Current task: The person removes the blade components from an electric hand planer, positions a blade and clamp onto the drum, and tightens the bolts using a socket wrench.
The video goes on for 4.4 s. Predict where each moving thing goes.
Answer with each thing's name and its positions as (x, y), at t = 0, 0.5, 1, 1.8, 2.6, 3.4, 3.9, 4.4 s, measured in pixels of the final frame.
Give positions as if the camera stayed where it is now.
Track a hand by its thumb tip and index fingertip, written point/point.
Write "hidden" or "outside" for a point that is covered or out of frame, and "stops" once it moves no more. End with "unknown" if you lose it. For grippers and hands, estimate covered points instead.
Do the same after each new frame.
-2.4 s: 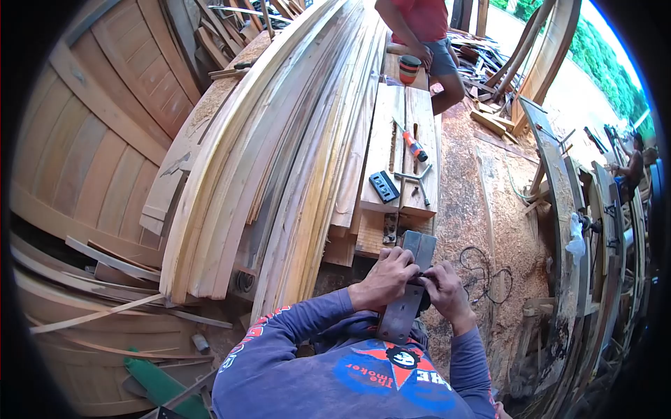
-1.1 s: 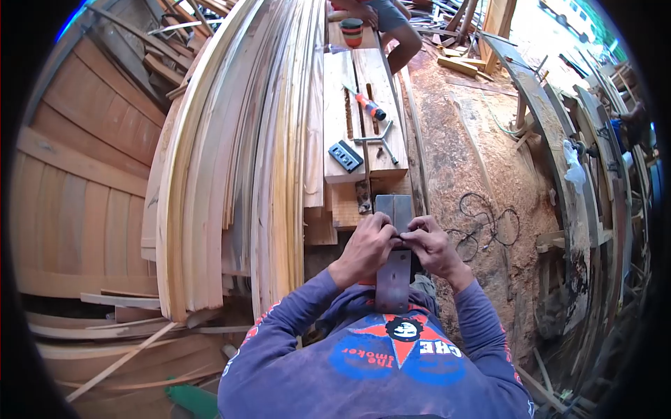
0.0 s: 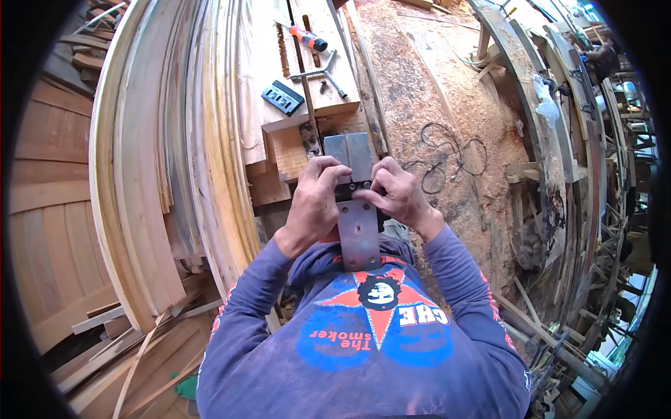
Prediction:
small dark bolt: (323, 85) (323, 85) (323, 85) hidden (196, 137) (341, 199) (340, 196) (335, 196)
left hand: (332, 181)/(346, 171) (295, 126)/(292, 118) (309, 82)/(318, 72) (320, 84)/(320, 75) (213, 124)/(194, 107) (336, 202)/(334, 189) stops

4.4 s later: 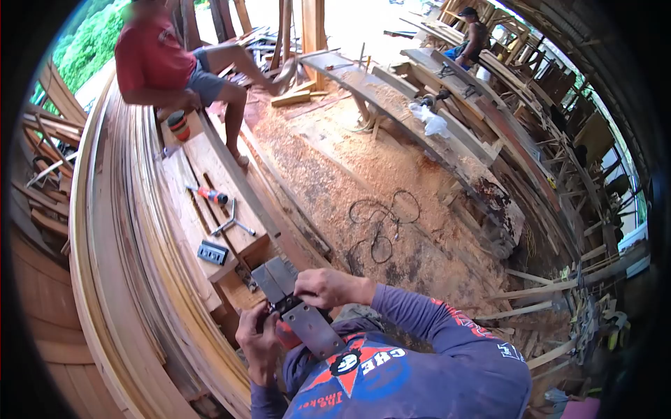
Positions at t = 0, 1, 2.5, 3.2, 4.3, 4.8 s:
right hand: (302, 299)/(303, 293) (301, 294)/(301, 288) (289, 310)/(276, 306) (282, 311)/(284, 306) (283, 314)/(283, 302) (280, 321)/(281, 300)

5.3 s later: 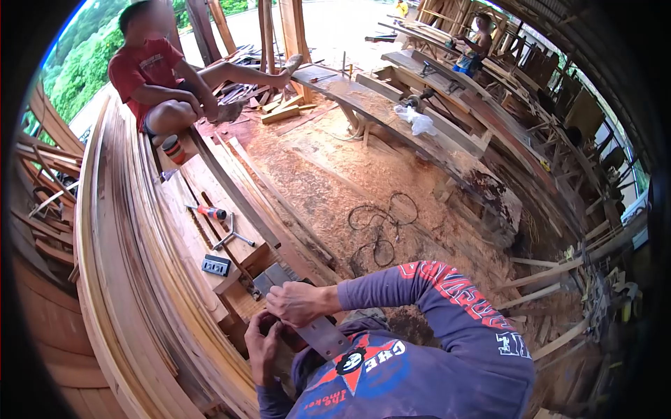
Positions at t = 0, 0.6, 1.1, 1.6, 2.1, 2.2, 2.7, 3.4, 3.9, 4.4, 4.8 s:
electric hand planer: (306, 323) (304, 319) (302, 321) (300, 319) (302, 320) (303, 321) (301, 318) (302, 314) (299, 313) (294, 310) (292, 310)
left hand: (279, 324)/(271, 311) (277, 326)/(268, 312) (279, 324)/(268, 309) (274, 319)/(265, 303) (273, 321)/(263, 306) (276, 321)/(266, 306) (275, 321)/(262, 306) (283, 311)/(276, 309) (280, 312)/(277, 308) (280, 313)/(276, 305) (271, 311)/(264, 305)
right hand: (274, 320)/(281, 306) (282, 316)/(283, 305) (281, 319)/(280, 304) (289, 316)/(290, 306) (287, 326)/(287, 306) (276, 323)/(281, 306) (281, 316)/(285, 304) (297, 308)/(292, 302) (297, 305)/(290, 303) (293, 303)/(291, 298) (291, 305)/(292, 299)

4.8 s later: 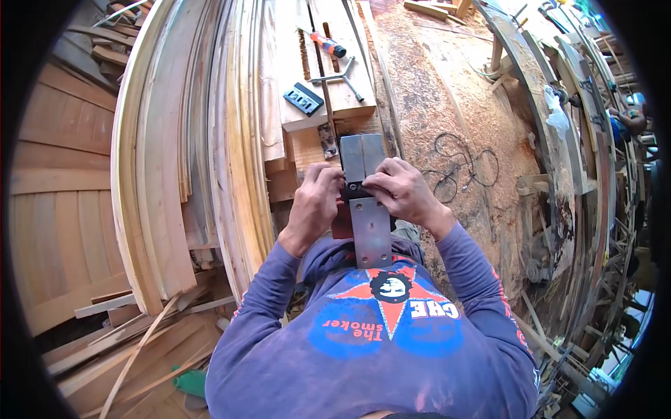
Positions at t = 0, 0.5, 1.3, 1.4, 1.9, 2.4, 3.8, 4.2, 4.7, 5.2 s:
electric hand planer: (367, 197) (367, 196) (362, 195) (363, 197) (363, 197) (359, 199) (349, 206) stops
Y-shaped socket wrench: (344, 76) (347, 76) (391, 178) (371, 190) (361, 184) (347, 194) (336, 206) (334, 206) (334, 205) (343, 214)
left hand: (341, 184)/(339, 173) (338, 177)/(331, 164) (338, 183)/(334, 174) (339, 188)/(334, 176) (348, 193)/(336, 171) (348, 196)/(337, 168) (346, 196)/(335, 183) (346, 199)/(338, 187) (353, 197)/(347, 188) (357, 196)/(349, 184)
right hand: (368, 191)/(375, 186) (349, 75)/(359, 73) (383, 185)/(382, 174) (371, 200)/(367, 189) (368, 191)/(356, 183) (363, 209)/(344, 200) (366, 206)/(345, 196) (363, 199)/(344, 188) (367, 202)/(333, 187) (362, 200)/(337, 184)

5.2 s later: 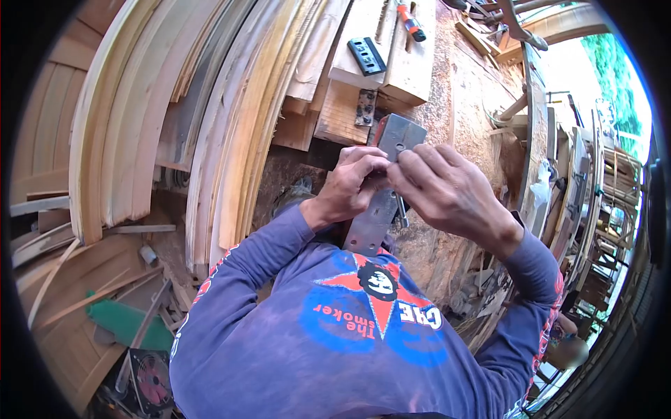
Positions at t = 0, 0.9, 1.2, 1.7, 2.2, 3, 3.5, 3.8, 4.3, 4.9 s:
electric hand planer: (380, 191) (399, 185) (393, 187) (397, 185) (397, 185) (397, 185) (401, 162) (397, 166) (392, 181) (387, 182)
Y-shaped socket wrench: (399, 199) (378, 175) (395, 184) (371, 180) (367, 176) (382, 183) (368, 159) (365, 211) (432, 192) (408, 186)
left hand: (386, 180)/(388, 165) (377, 169)/(390, 147) (376, 176)/(388, 163) (381, 175)/(393, 156) (378, 172)/(389, 142) (386, 178)/(387, 178) (374, 183)/(374, 165) (377, 185)/(379, 169) (385, 167)/(378, 128) (382, 171)/(371, 143)
right hand: (412, 191)/(399, 163) (455, 151)/(453, 141) (439, 187)/(431, 170) (473, 172)/(468, 143) (476, 172)/(471, 147) (464, 173)/(457, 153) (377, 195)/(389, 186) (378, 193)/(385, 183) (442, 190)/(446, 182) (418, 209)/(421, 196)

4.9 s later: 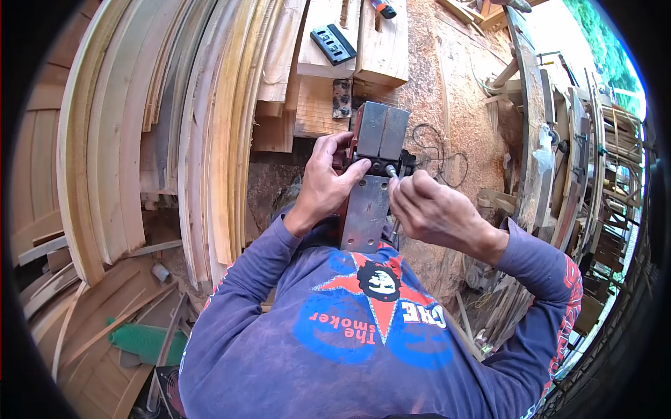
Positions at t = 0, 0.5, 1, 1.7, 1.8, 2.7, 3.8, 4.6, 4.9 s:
electric hand planer: (373, 175) (372, 175) (372, 174) (372, 175) (372, 175) (380, 173) (376, 175) (381, 176) (399, 153)
Y-shaped socket wrench: (395, 178) (399, 194) (401, 173) (409, 189) (404, 192) (404, 182) (410, 182) (400, 182) (399, 188)
left hand: (367, 164)/(351, 136) (370, 179)/(362, 141) (373, 179)/(360, 131) (369, 165)/(351, 127) (369, 164)/(350, 126) (389, 184)/(399, 174) (392, 180)/(405, 170) (384, 190)/(389, 148) (436, 194)/(440, 158)
right hand: (409, 201)/(410, 187) (414, 201)/(417, 189) (410, 192)/(411, 176) (419, 189)/(419, 175) (414, 191)/(414, 176) (402, 193)/(422, 200) (434, 203)/(432, 184) (410, 186)/(426, 179) (411, 198)/(417, 186)

